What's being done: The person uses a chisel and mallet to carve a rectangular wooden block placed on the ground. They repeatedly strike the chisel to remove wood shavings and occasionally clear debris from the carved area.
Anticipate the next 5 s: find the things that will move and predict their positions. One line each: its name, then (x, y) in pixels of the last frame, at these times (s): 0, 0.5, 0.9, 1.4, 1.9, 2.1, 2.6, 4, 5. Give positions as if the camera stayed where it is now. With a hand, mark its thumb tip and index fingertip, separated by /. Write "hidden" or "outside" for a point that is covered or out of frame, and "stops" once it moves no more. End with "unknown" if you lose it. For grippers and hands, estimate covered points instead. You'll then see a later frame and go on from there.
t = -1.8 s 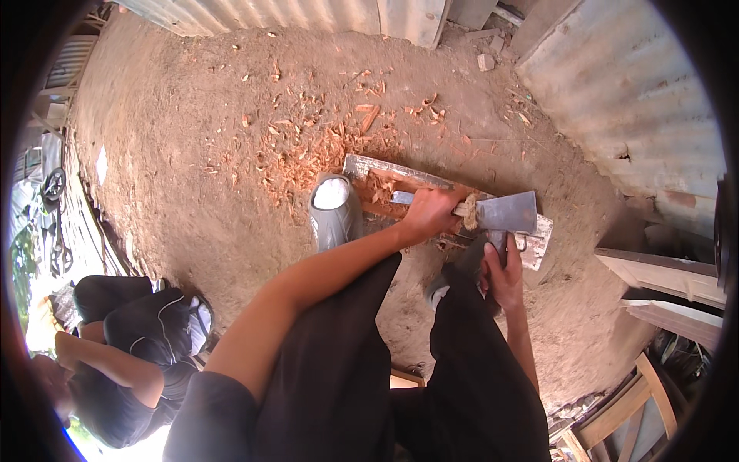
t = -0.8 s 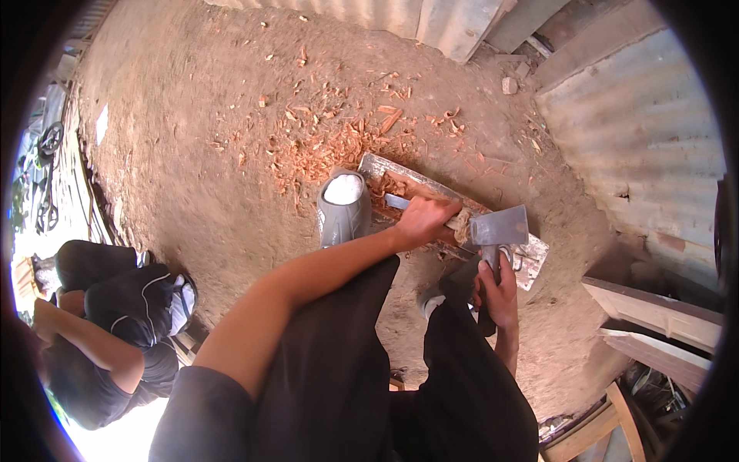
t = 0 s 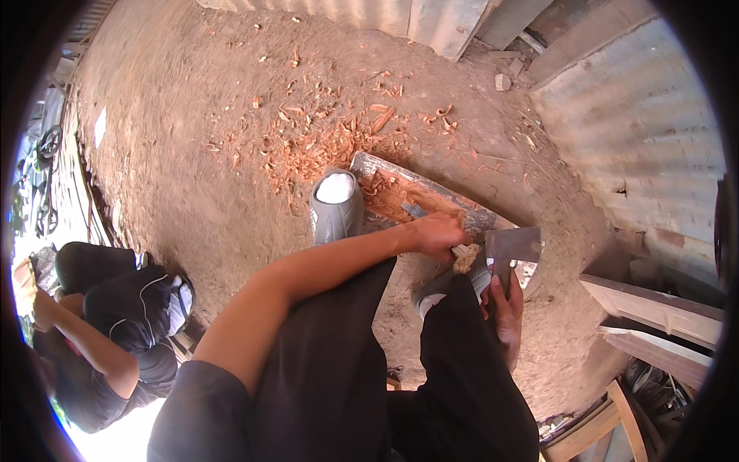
wood-handled chisel: (439, 234) (433, 240) (429, 217) (473, 237) (469, 233) stops
small dark-handled hatchet: (503, 268) (505, 267) (502, 271) (535, 290) (521, 274) (546, 283) (530, 271) (533, 273) (526, 275)
left hand: (444, 253)/(466, 243) (434, 265)/(449, 255) (434, 247)/(445, 236) (489, 259)/(497, 241) (484, 250)/(492, 237) (482, 248)/(491, 236) (483, 244)/(491, 230) stops
right hand: (496, 276)/(493, 268) (498, 275)/(494, 270) (496, 280)/(492, 272) (524, 291)/(524, 277) (513, 277)/(513, 268) (530, 276)/(532, 270) (522, 274)/(521, 267) (523, 270)/(521, 269) (521, 271)/(518, 273)

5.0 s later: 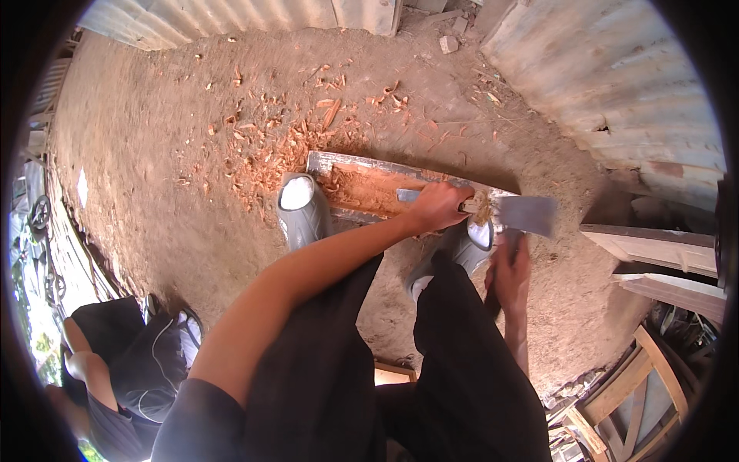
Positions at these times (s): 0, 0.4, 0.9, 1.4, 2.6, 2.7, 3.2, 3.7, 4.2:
wood-handled chisel: (445, 202) (442, 202) (444, 201) (439, 203) (437, 197) (432, 199) (431, 197) stops
small dark-handled hatchet: (513, 238) (509, 235) (531, 236) (507, 236) (513, 236) (498, 235) (515, 227) (498, 227) (526, 223)
right hand: (506, 235)/(505, 237) (504, 237)/(501, 238) (517, 230)/(512, 232) (499, 236)/(498, 241) (504, 231)/(500, 233) (490, 236)/(490, 241) (507, 226)/(502, 229) (492, 230)/(490, 233) (517, 216)/(510, 218)

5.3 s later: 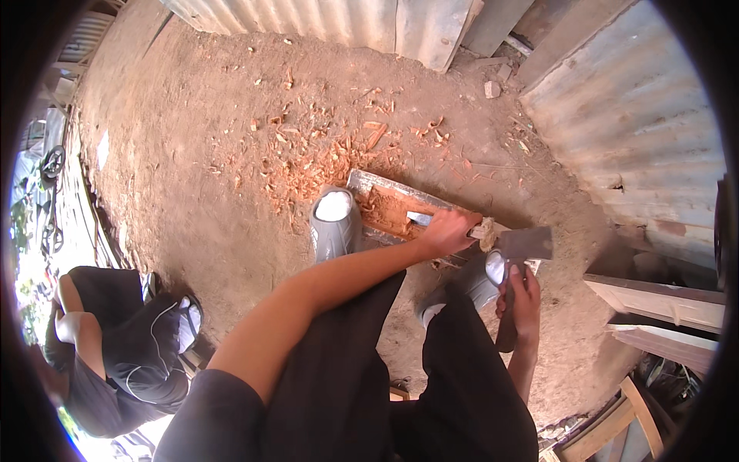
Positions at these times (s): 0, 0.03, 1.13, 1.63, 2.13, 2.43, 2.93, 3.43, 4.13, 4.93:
wood-handled chisel: (453, 226) (451, 225) (452, 225) (450, 227) (447, 227) (447, 227) (443, 228) (438, 225) (437, 247) (472, 254)
small dark-handled hatchet: (515, 267) (518, 265) (521, 266) (521, 267) (506, 268) (506, 267) (517, 271) (498, 267) (505, 282) (533, 302)
left hand: (471, 240)/(474, 223) (472, 239)/(474, 222) (473, 237)/(474, 221) (468, 241)/(474, 222) (469, 243)/(475, 223) (469, 242)/(471, 225) (463, 243)/(469, 224) (457, 239)/(466, 218) (445, 266)/(461, 253) (487, 273)/(488, 263)
right hand: (509, 268)/(505, 270) (514, 266)/(509, 268) (505, 265)/(503, 265) (514, 267)/(509, 266) (502, 268)/(500, 267) (508, 266)/(504, 263) (504, 268)/(502, 265) (494, 269)/(494, 265) (497, 285)/(499, 277) (519, 305)/(520, 297)

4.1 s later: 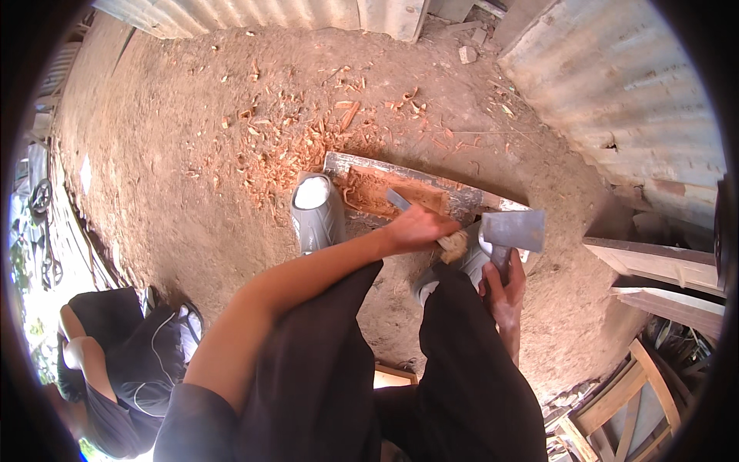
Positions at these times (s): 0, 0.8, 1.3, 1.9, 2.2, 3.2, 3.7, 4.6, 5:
wood-handled chisel: (426, 224) (464, 227) (458, 221) stops
small dark-handled hatchet: (501, 254) (533, 273) (537, 271) (516, 257) (514, 259) (517, 259) (538, 253) (526, 258) (531, 257)
left hand: (437, 242)/(452, 228) (482, 246)/(482, 235) (479, 235)/(479, 224) (480, 233)/(479, 225) (472, 232)/(483, 218) (477, 230)/(479, 219) (475, 225)/(481, 210) (479, 228)/(477, 216) (472, 230)/(480, 210)
right hand: (492, 259)/(495, 249) (519, 278)/(519, 269) (518, 276)/(522, 265) (509, 261)/(506, 259) (505, 262)/(503, 260) (510, 264)/(507, 267) (524, 255)/(521, 259) (520, 260)/(514, 265) (517, 257)/(513, 264)

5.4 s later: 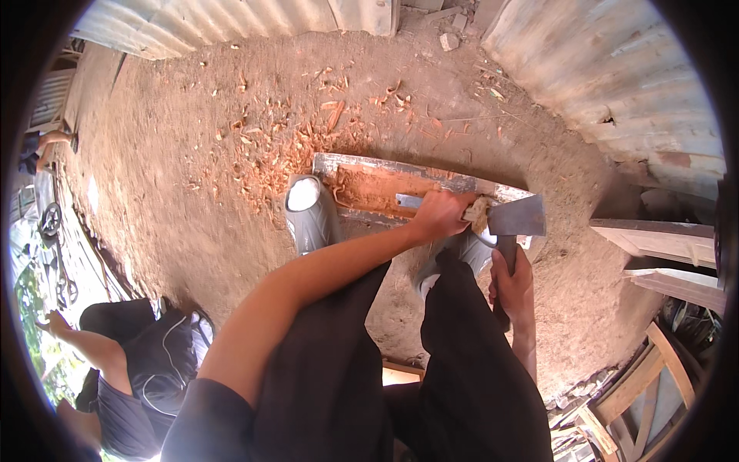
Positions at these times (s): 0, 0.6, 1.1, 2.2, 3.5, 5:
small dark-handled hatchet: (507, 243) (504, 239) (525, 255) (503, 240) (501, 233) (509, 231)
left hand: (465, 219)/(471, 202) (464, 219)/(465, 205) (456, 213)/(458, 200) (454, 215)/(454, 203) (456, 213)/(456, 200) (456, 208)/(458, 196)
right hand: (499, 250)/(499, 257) (495, 251)/(494, 252) (500, 257)/(498, 249) (498, 247)/(495, 252) (497, 242)/(496, 250) (494, 236)/(494, 242)

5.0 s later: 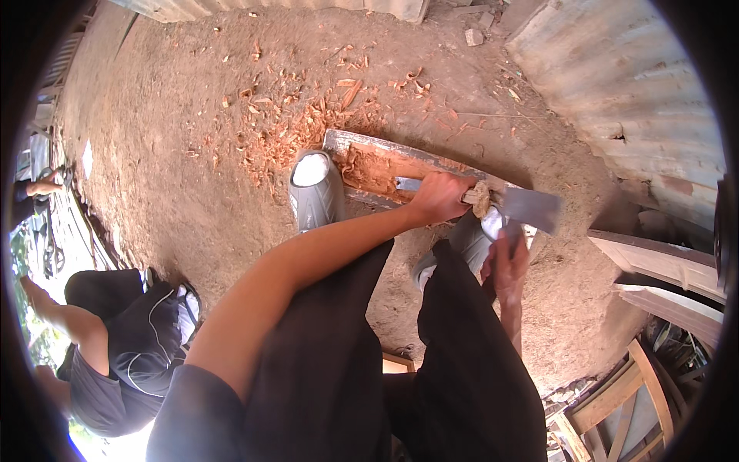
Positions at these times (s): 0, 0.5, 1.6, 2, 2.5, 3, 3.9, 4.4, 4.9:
small dark-handled hatchet: (514, 230) (517, 227) (531, 223) (503, 219) (517, 217) (524, 230) (521, 236) (495, 237) (512, 239)
right hand: (499, 233)/(497, 239) (510, 231)/(506, 235) (516, 218)/(508, 229) (499, 221)/(494, 230) (511, 219)/(505, 227) (509, 224)/(503, 231) (491, 241)/(496, 235) (481, 249)/(487, 237) (485, 244)/(491, 236)

